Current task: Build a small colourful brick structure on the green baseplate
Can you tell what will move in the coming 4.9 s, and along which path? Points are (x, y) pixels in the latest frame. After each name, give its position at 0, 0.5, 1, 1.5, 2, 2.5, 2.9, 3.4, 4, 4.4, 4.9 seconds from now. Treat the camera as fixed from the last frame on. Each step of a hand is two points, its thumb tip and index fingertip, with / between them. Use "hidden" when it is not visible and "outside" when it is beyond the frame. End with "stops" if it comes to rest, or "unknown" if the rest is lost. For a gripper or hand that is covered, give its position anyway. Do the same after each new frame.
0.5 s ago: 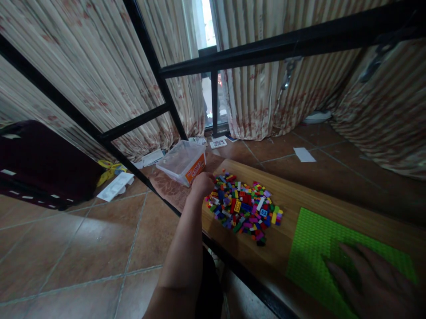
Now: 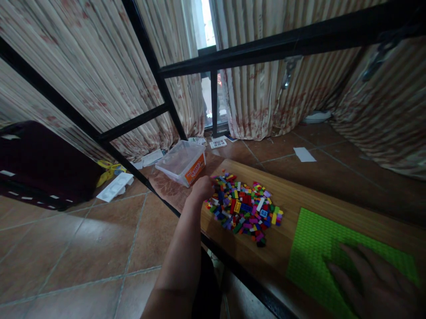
grey brick: hidden hidden hidden (344, 254) (369, 251) (347, 250) (346, 252) (353, 257) (343, 256) hidden hidden
left hand: (213, 190)/(218, 185) (213, 191)/(217, 186) (244, 190)/(247, 195) (341, 252)/(350, 260) (337, 269)/(326, 222) (357, 284)/(340, 231) (356, 282)/(337, 235) (360, 286)/(330, 240) (356, 283)/(330, 243) (354, 281)/(347, 252) (351, 278)/(344, 252)

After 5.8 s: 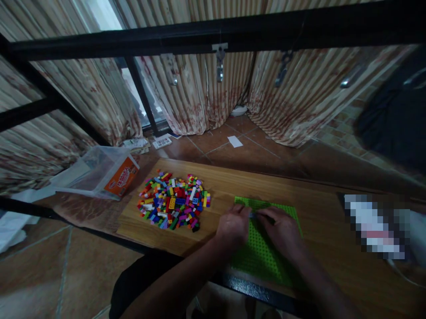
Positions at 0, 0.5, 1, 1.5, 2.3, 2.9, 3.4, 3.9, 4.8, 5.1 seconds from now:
small dark green brick: hidden hidden hidden hidden hidden hidden hidden (240, 211) (250, 217) (251, 211)
left hand: (247, 218)/(250, 211) (246, 221)/(246, 218) (253, 230)/(250, 218) (254, 230)/(251, 223) (251, 228)/(250, 221) (219, 205)/(223, 198) (190, 204)/(197, 201) (239, 212)/(237, 208) (249, 215)/(243, 216) (243, 206)/(241, 207)
right hand: (258, 214)/(253, 215) (254, 218)/(251, 215) (253, 218)/(251, 216) (253, 217)/(252, 216) (251, 218)/(248, 214) (250, 218)/(248, 213) (250, 217)/(246, 213) (248, 215)/(247, 205) (248, 222)/(245, 218) (251, 217)/(248, 210)

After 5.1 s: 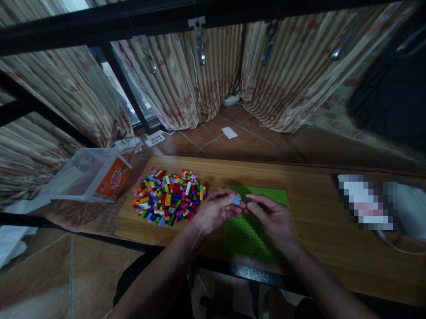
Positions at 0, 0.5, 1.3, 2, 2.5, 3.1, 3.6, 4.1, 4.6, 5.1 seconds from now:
small light blue brick: (237, 200) (187, 171) (186, 174) (219, 194) (240, 207) (252, 202) hidden hidden hidden hidden
small dark green brick: (248, 200) (204, 204) (205, 224) hidden hidden hidden hidden hidden hidden hidden
left hand: (238, 196)/(237, 197) (186, 168)/(186, 170) (186, 170)/(186, 172) (190, 173)/(188, 171) (244, 207)/(245, 201) (242, 209)/(243, 197) (250, 217)/(251, 201) (248, 217)/(250, 204) stops
right hand: (248, 206)/(245, 199) (207, 208)/(200, 206) (217, 229)/(213, 224) (200, 210)/(201, 213) (243, 214)/(239, 205) (257, 204)/(252, 200) (256, 203)/(250, 201) (255, 203)/(250, 202) stops

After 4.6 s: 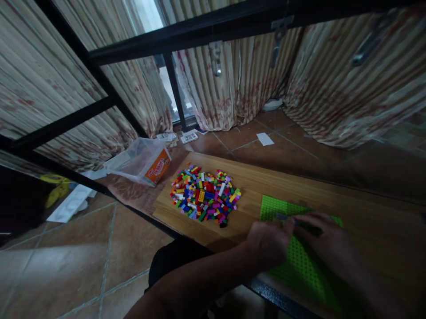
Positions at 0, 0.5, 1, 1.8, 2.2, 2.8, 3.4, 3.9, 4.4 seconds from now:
left hand: (289, 238)/(291, 221) (287, 238)/(288, 220) (286, 239)/(287, 224) (283, 235)/(281, 226) (283, 237)/(282, 228) (286, 237)/(283, 226) (176, 176)/(185, 169) (181, 183)/(187, 176) (179, 178)/(183, 175)

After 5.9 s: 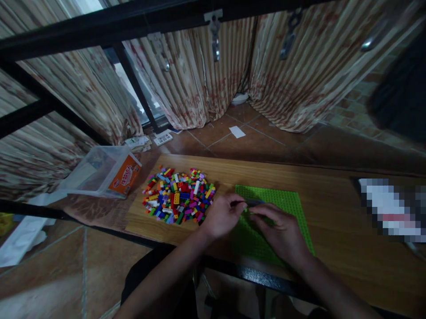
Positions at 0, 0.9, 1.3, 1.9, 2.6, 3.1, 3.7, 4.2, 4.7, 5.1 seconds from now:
small lime green brick: (247, 209) (224, 219) (225, 217) (223, 213) (219, 210) (217, 208) hidden hidden hidden hidden
yellow and purple brick cluster: hidden hidden hidden hidden hidden hidden (223, 200) (251, 216) (254, 216) (258, 214)
left hand: (244, 206)/(246, 209) (221, 210)/(219, 210) (220, 206)/(220, 207) (224, 200)/(221, 204) (225, 218)/(225, 217) (207, 195)/(210, 188) (218, 197)/(223, 192) (247, 213)/(248, 210) (244, 212)/(248, 209) (247, 213)/(251, 214)
right hand: (253, 217)/(246, 214) (232, 235)/(219, 224) (233, 234)/(221, 222) (234, 236)/(221, 219) (234, 236)/(228, 229) (236, 232)/(232, 230) (239, 219)/(236, 211) (248, 209)/(246, 204) (254, 203)/(249, 208) (251, 204)/(249, 212)

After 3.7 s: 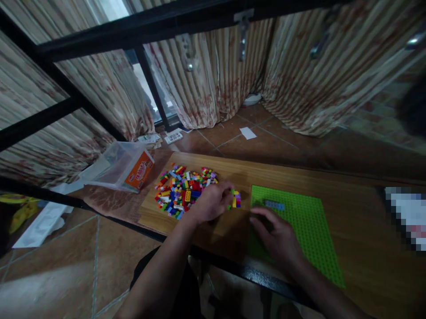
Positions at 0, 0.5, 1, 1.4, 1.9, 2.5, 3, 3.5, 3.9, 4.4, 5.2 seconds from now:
yellow and purple brick cluster: (236, 200) (266, 218) (269, 219) (273, 217) (278, 215) (270, 218) hidden hidden hidden hidden hidden
small yellow brick: hidden (263, 208) (263, 208) (267, 206) (272, 204) (259, 208) (269, 218) (264, 212) (265, 215) hidden hidden
lime green brick piece: hidden (258, 208) (258, 207) (262, 209) (249, 199) (235, 198) (226, 196) (226, 196) (226, 196) (226, 196) hidden
left hand: (231, 196)/(236, 192) (261, 215)/(262, 212) (258, 214)/(261, 211) (260, 215)/(265, 217) (248, 204)/(253, 201) (240, 198)/(236, 193) (271, 222)/(273, 222) (270, 211)/(264, 214) (268, 213)/(267, 217) (217, 198)/(219, 201) (180, 172)/(186, 174)
right hand: (252, 220)/(249, 212) (263, 211)/(260, 206) (270, 205)/(263, 210) (266, 206)/(264, 215) (280, 203)/(270, 203) (284, 199)/(261, 203) (284, 202)/(258, 208) (268, 208)/(266, 216) (269, 210)/(267, 216) (241, 196)/(243, 202) (210, 198)/(206, 195)

